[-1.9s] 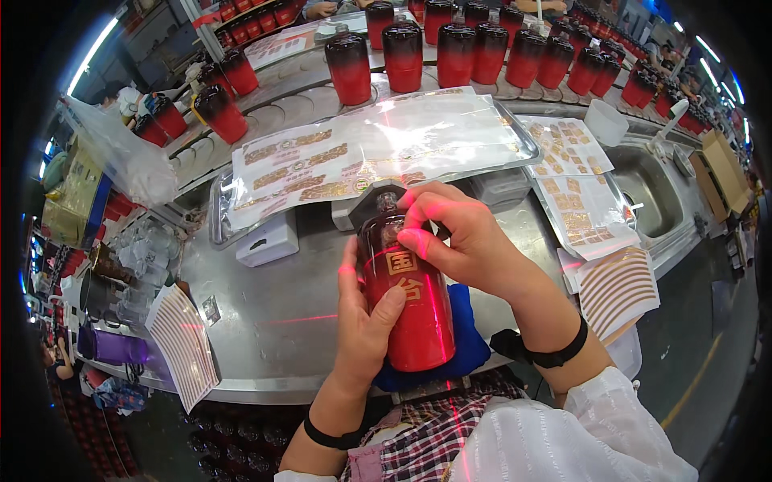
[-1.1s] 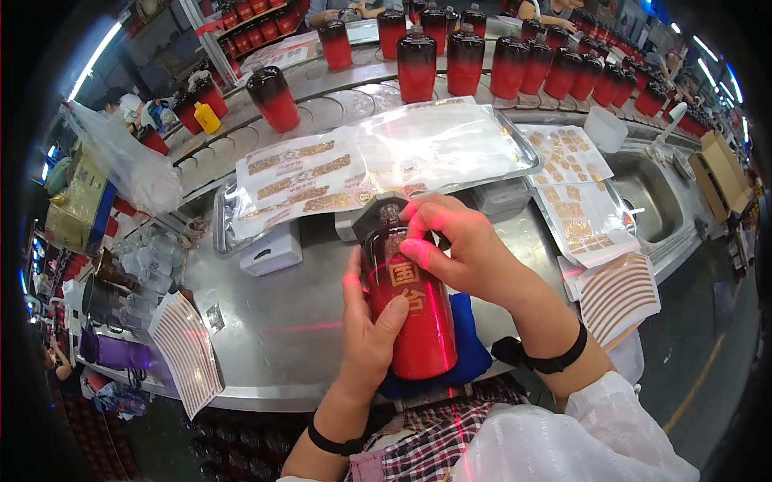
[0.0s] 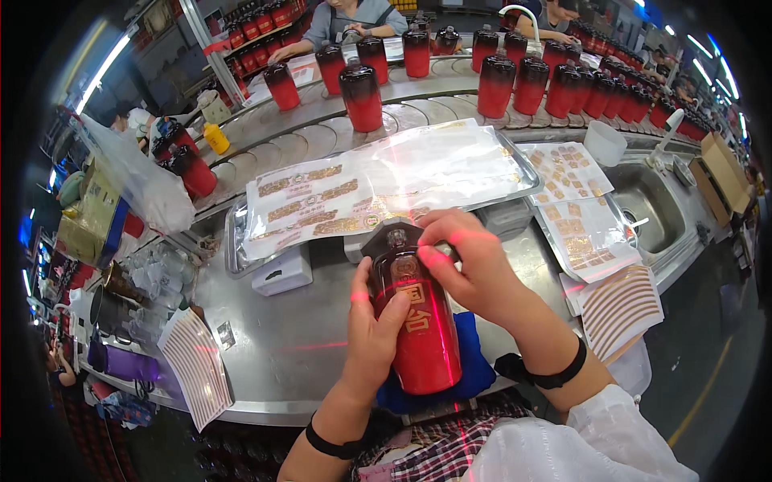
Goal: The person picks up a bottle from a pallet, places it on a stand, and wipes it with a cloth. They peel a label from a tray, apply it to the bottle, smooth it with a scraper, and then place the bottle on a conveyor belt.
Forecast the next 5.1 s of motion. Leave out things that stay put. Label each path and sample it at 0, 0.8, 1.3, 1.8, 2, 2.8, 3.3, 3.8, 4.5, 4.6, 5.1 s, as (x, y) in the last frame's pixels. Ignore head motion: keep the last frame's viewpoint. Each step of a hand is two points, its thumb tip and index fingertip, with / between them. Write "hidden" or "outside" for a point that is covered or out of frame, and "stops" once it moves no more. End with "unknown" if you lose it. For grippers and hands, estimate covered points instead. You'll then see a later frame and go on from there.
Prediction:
dark green scraper: (448, 252) (444, 266) (443, 274) (455, 274) (453, 266) (433, 372) (455, 297) (436, 340) (465, 294) stops
left hand: (402, 294)/(374, 259) (390, 266)/(387, 247) (391, 263)/(388, 249) (420, 304)/(418, 258) (409, 305)/(405, 255) (370, 314)/(340, 264) (421, 343)/(413, 276) (427, 390)/(405, 335) (426, 335)/(429, 274) (413, 345)/(414, 289) (420, 341)/(428, 291)
right hand: (422, 257)/(424, 246) (431, 296)/(420, 262) (435, 248)/(435, 234) (448, 257)/(446, 240) (445, 255)/(442, 237) (433, 361)/(416, 346) (453, 279)/(448, 273) (431, 328)/(423, 316) (462, 277)/(462, 275) stops

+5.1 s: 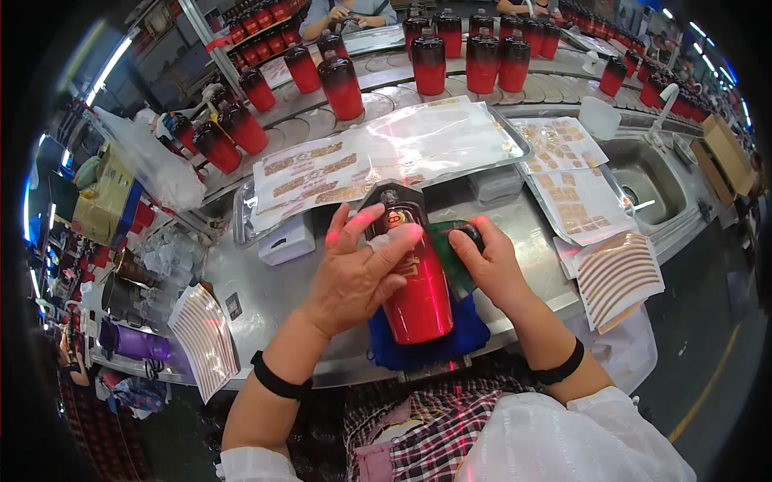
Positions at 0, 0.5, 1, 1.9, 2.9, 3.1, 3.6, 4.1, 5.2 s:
dark green scraper: (456, 251) (455, 250) (478, 243) hidden hidden hidden hidden hidden hidden
small clear decal with gold text: hidden hidden hidden (263, 183) (263, 183) (265, 179) (258, 172) (378, 284) (419, 324)
left hand: (412, 294)/(418, 245) (406, 282)/(409, 234) (403, 318)/(381, 260) (271, 178)/(262, 163) (252, 178)/(250, 181) (253, 176)/(252, 176) (256, 169)/(254, 170) (348, 284)/(348, 276) (407, 333)/(405, 319)
right hand: (451, 235)/(457, 237) (451, 235)/(456, 231) (480, 241)/(477, 216) (440, 154)/(421, 148) (497, 190)/(479, 173) (496, 192)/(478, 176) (480, 198)/(464, 175) (400, 294)/(392, 266) (438, 326)/(440, 316)

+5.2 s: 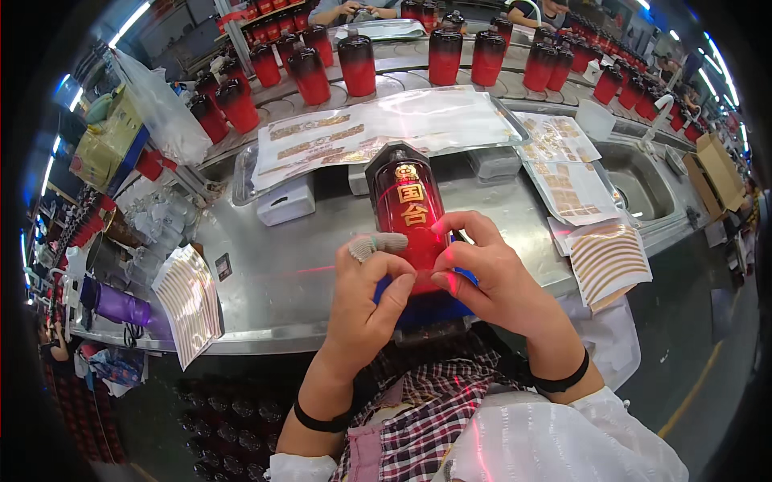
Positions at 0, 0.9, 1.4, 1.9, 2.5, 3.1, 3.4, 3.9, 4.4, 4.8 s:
left hand: (410, 286)/(409, 272) (409, 281)/(400, 280) (406, 272)/(392, 278) (405, 269)/(378, 238) (398, 269)/(376, 234) (398, 269)/(378, 232) (398, 269)/(378, 233) (404, 269)/(377, 232) (415, 268)/(376, 232) (399, 265)/(375, 232)
right hand: (442, 282)/(445, 270) (443, 277)/(454, 266) (444, 258)/(454, 252) (438, 270)/(453, 242) (441, 265)/(453, 240) (439, 267)/(454, 239) (438, 269)/(453, 238) (434, 272)/(452, 237) (435, 269)/(453, 239) (446, 256)/(452, 239)

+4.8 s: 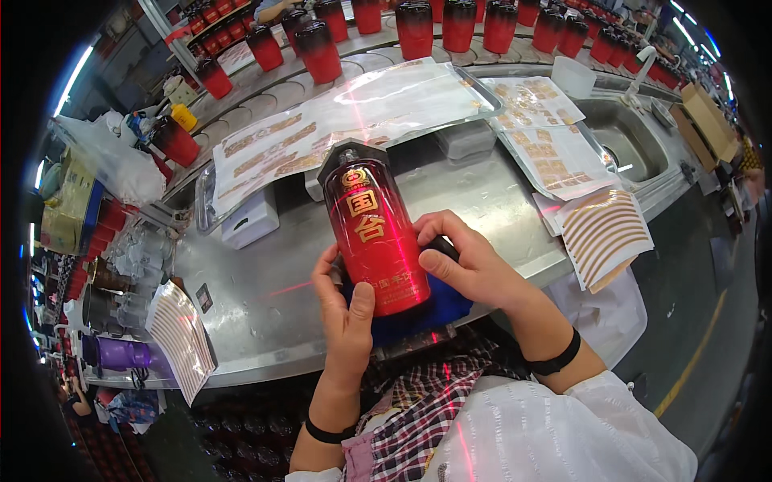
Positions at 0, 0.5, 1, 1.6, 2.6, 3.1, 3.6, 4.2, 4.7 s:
dark green scraper: (442, 248) (439, 251) (438, 254) (438, 253) (453, 235) (402, 305) (462, 238) hidden hidden
right hand: (418, 263)/(425, 239) (409, 274)/(423, 236) (405, 284)/(423, 236) (408, 278)/(424, 238) (428, 248)/(437, 221) (425, 319)/(414, 310) (451, 245)/(455, 228) (499, 171)/(464, 147) (511, 183)/(481, 164)

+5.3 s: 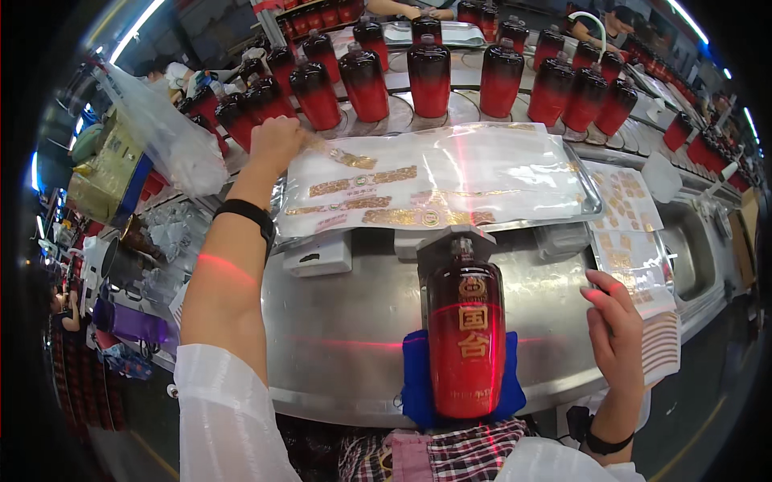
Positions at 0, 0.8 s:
long gold patterned label strip: (334, 151) (506, 348)
left hand: (302, 133)/(293, 131) (483, 366)/(471, 370)
right hand: (596, 312)/(586, 294) (533, 394)/(529, 375)

